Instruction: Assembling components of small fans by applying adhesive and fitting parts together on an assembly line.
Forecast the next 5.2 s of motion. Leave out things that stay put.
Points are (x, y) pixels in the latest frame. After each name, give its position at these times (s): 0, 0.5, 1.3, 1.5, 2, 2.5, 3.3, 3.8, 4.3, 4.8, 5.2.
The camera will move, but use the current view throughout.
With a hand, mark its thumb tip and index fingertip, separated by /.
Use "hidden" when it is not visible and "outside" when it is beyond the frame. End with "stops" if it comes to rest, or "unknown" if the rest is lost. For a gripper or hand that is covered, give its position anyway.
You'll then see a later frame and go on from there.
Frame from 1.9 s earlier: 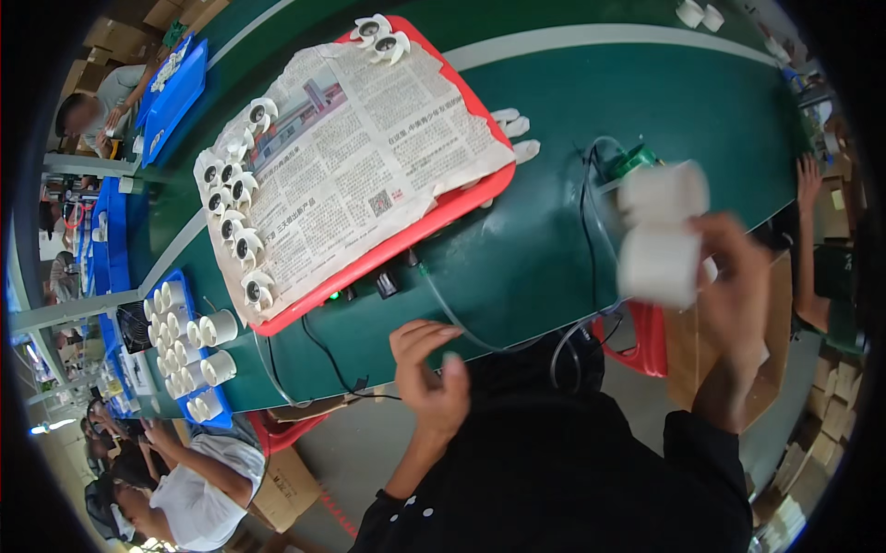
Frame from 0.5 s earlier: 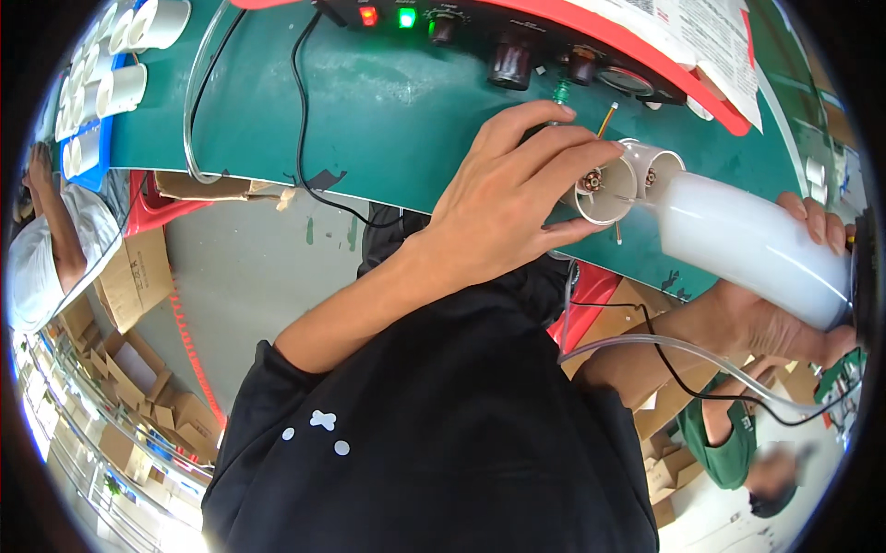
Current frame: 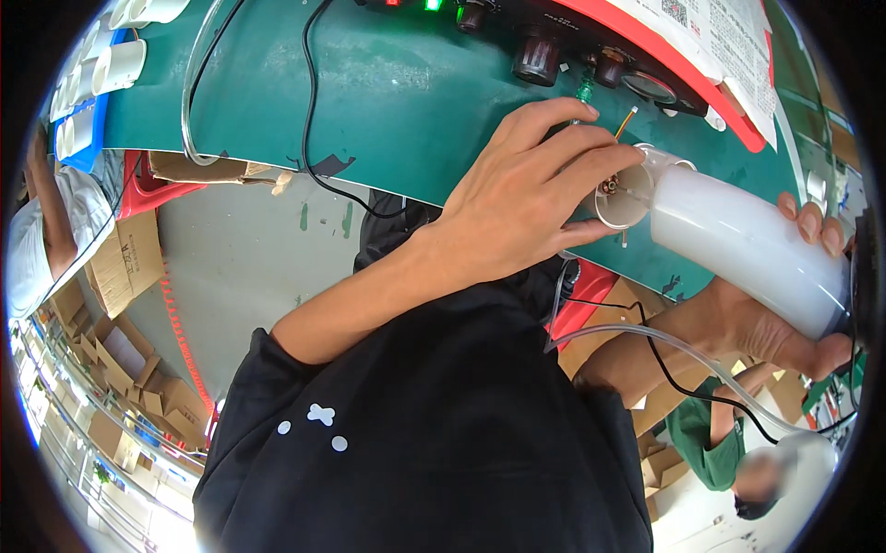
white cylindrical fan housing: (619, 193) (620, 194) (615, 189) (614, 188) (616, 189) (612, 187) (601, 212) (597, 206) (604, 195) (607, 198) (603, 192)
white glue syringe with green cap: (755, 249) (752, 260) (781, 287) (777, 279) (777, 271) (783, 273) (743, 265) (729, 274) stops
white fan impeller: outside outside outside outside outside outside outside outside outside outside (694, 207)
right hand: (835, 373)/(831, 228) (836, 381)/(830, 233) (821, 411)/(842, 301) (814, 411)/(845, 290) (816, 405)/(830, 272) (830, 367)/(839, 255) (730, 237)/(766, 246) (612, 30)/outside outside outside (703, 212)/(700, 198)

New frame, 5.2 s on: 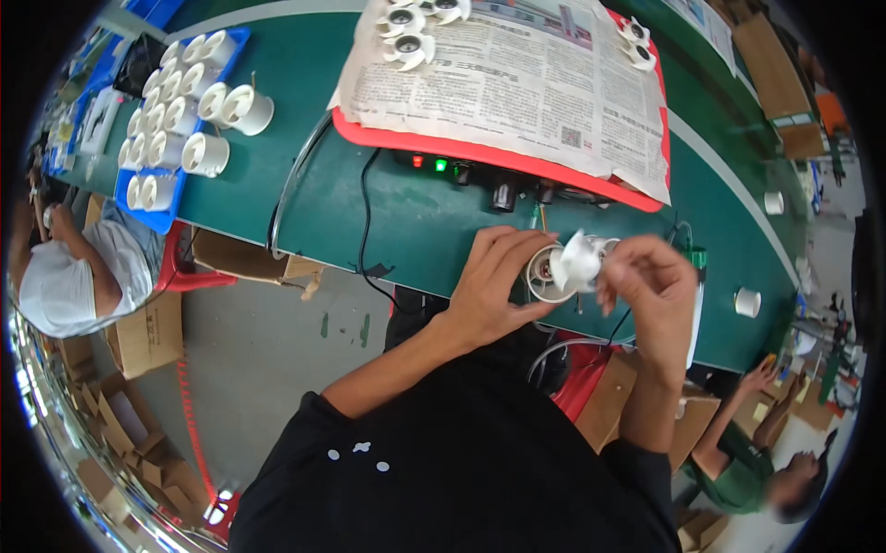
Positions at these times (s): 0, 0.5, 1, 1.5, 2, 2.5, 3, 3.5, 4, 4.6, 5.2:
white cylindrical fan housing: (550, 274) (554, 278) (548, 275) (216, 209) (195, 184) stops
white cylindrical fan housing: (599, 262) (599, 262) (599, 262) (599, 262) (599, 262) (605, 261) (598, 279) (583, 287) stops
white fan impeller: (579, 261) (555, 279) (549, 275) (214, 203) (184, 181) stops
white fan impeller: (641, 55) (641, 55) (641, 55) (641, 55) (641, 55) (632, 52) (637, 93) (595, 284) stops
left hand: (546, 299)/(550, 237) (540, 301)/(556, 242) (545, 306)/(554, 272) (244, 207)/(199, 201) (227, 221)/(193, 222) (583, 305)/(593, 244) (586, 303)/(594, 250) (565, 310)/(578, 259) stops
right hand: (606, 265)/(605, 258) (598, 294)/(605, 287) (617, 300)/(621, 332) (604, 293)/(597, 319) (640, 210)/(645, 211) (642, 81)/(632, 65) (648, 143)/(652, 140) (605, 289)/(602, 289) (592, 301)/(592, 291) (608, 304)/(624, 329) (591, 302)/(606, 320)

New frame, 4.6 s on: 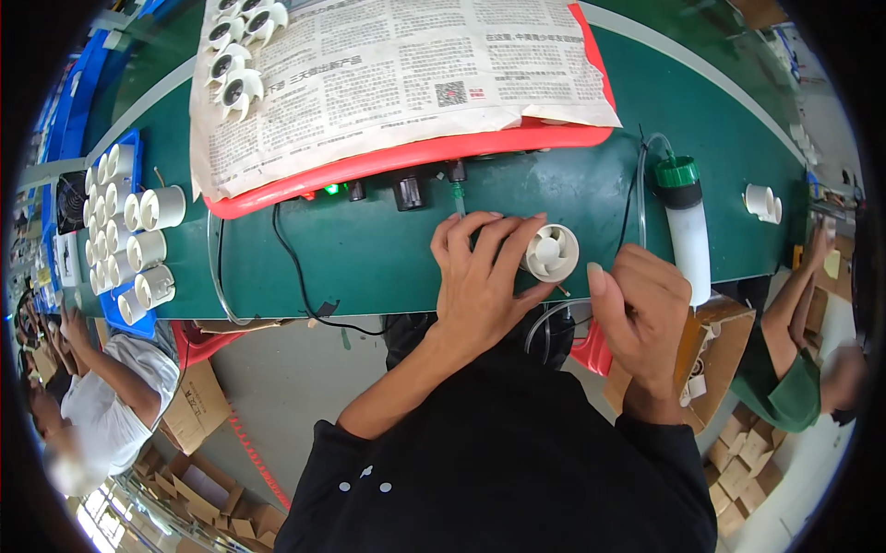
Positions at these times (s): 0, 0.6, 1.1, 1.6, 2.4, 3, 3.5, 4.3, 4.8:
white cylindrical fan housing: (550, 253) (551, 251) (549, 261) (498, 257) (496, 287) (486, 272) (526, 259) (547, 240) (559, 241)
white fan impeller: (551, 252) (552, 253) (550, 263) (487, 258) hidden hidden (525, 265) (554, 243) (566, 243)
left hand: (543, 279)/(540, 218) (545, 280)/(543, 222) (550, 286)/(540, 226) (531, 301)/(462, 220) (470, 305)/(493, 202) (391, 234)/(500, 195) (542, 306)/(505, 186) (484, 287)/(460, 247) (468, 267)/(466, 245)
right hand: (577, 273)/(606, 296) (560, 270)/(586, 284) (589, 267)/(595, 265) (539, 281)/(539, 229) (572, 278)/(563, 281) (545, 268)/(543, 267) (571, 244)/(558, 224) (557, 281)/(609, 218) (561, 275)/(609, 219)

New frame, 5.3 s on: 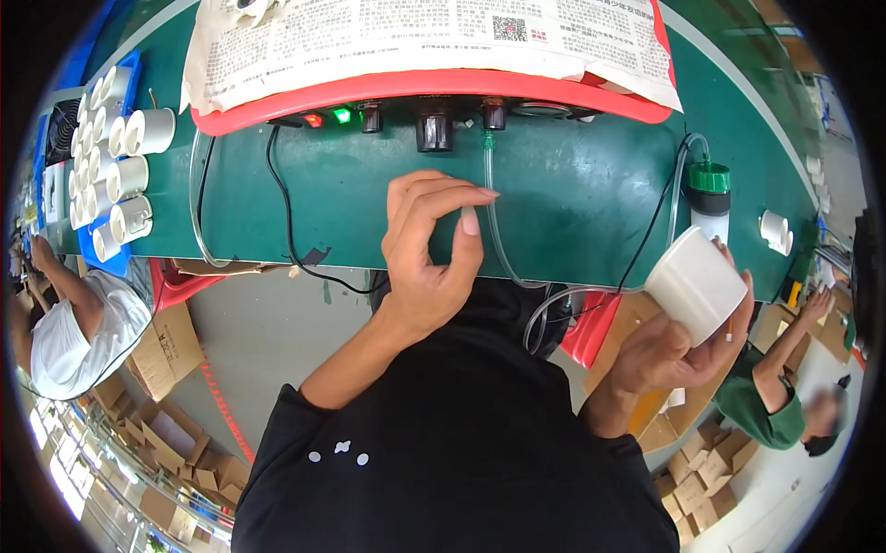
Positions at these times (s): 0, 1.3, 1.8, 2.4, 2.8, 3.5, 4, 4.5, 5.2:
white cylindrical fan housing: (695, 285) (531, 248) (534, 251) (534, 247) (458, 238) (246, 229) (113, 301) (84, 242) (82, 239)
white fan impeller: hidden (542, 250) (546, 255) (543, 250) (461, 239) (240, 231) (105, 309) (78, 243) (76, 239)
white work glove: hidden hidden hidden hidden hidden (618, 152) (599, 192) (588, 195) (595, 172)
left hand: (475, 212)/(483, 195) (514, 273)/(544, 206) (517, 271)/(546, 206) (518, 270)/(544, 205) (466, 267)/(449, 189) (275, 235)/(208, 225) (115, 281)/(99, 305) (90, 232)/(76, 241) (226, 285)/(225, 274)
right hand: (662, 311)/(738, 270) (627, 361)/(618, 358) (628, 292)/(614, 316) (660, 311)/(635, 339) (662, 172)/(665, 159) (625, 130)/(628, 105) (594, 211)/(605, 163) (592, 205)/(594, 184) (579, 203)/(585, 185)

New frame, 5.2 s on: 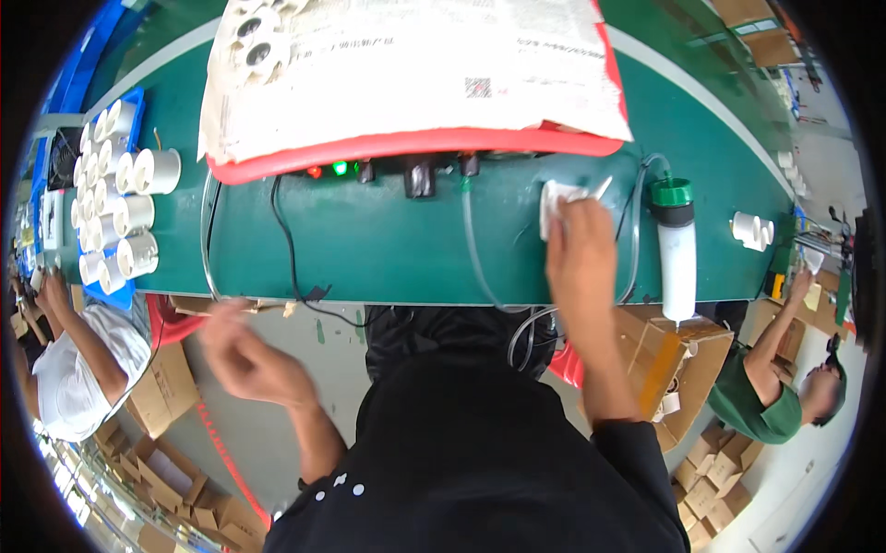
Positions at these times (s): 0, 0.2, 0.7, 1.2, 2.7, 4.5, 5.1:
white glue syringe with green cap: (677, 250) (677, 250) (677, 250) (677, 250) (751, 282) (653, 253) (705, 225)
white work glove: (565, 205) (551, 273) (632, 79) stops
white cylindrical fan housing: hidden hidden (763, 233) (740, 231) (518, 259) hidden (518, 255)
white cylindrical fan housing: hidden hidden (786, 239) (759, 228) (553, 206) stops
white cylindrical fan housing: hidden hidden (777, 246) (747, 247) (568, 272) stops
left hand: (237, 320)/(236, 310) (408, 297)/(428, 296) (430, 261)/(450, 262) (446, 263)/(465, 266) (517, 284)/(514, 227) unknown
right hand: (554, 233)/(557, 216) (568, 270)/(575, 258) (708, 118)/(707, 113) (749, 226)/(764, 229) (761, 268)/(775, 233) (751, 301)/(735, 173) (794, 267)/(761, 175)

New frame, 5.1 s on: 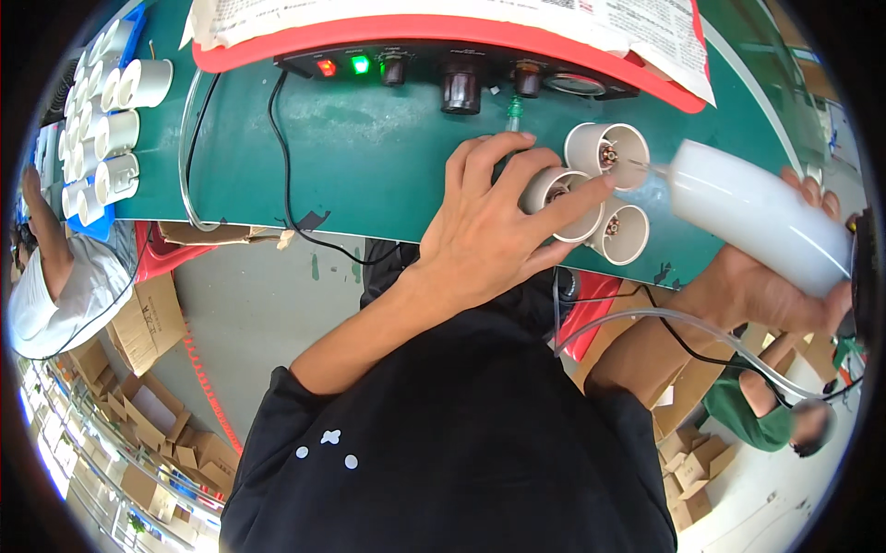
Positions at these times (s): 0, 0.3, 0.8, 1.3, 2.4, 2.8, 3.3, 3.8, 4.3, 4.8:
white glue syringe with green cap: (768, 221) (757, 206) (753, 202) (754, 205) (746, 277) (744, 278) (751, 282) (730, 240) (787, 277) hidden
white cylindrical fan housing: (563, 202) (564, 201) (565, 202) (567, 203) (568, 200) (567, 201) (567, 199) (507, 206) (499, 155) (527, 155)
left hand: (557, 243)/(605, 187) (557, 244)/(603, 189) (556, 242)/(603, 189) (558, 243)/(603, 189) (540, 233)/(612, 222) (540, 232)/(610, 221) (558, 236)/(615, 221) (535, 235)/(496, 156) (527, 197)/(482, 111) (553, 194)/(518, 101)
right hand: (845, 297)/(825, 190) (834, 294)/(808, 163) (839, 259)/(802, 142) (839, 264)/(804, 147) (807, 380)/(830, 261) (810, 380)/(828, 253) (813, 392)/(827, 275) (715, 213)/(756, 209) outside outside

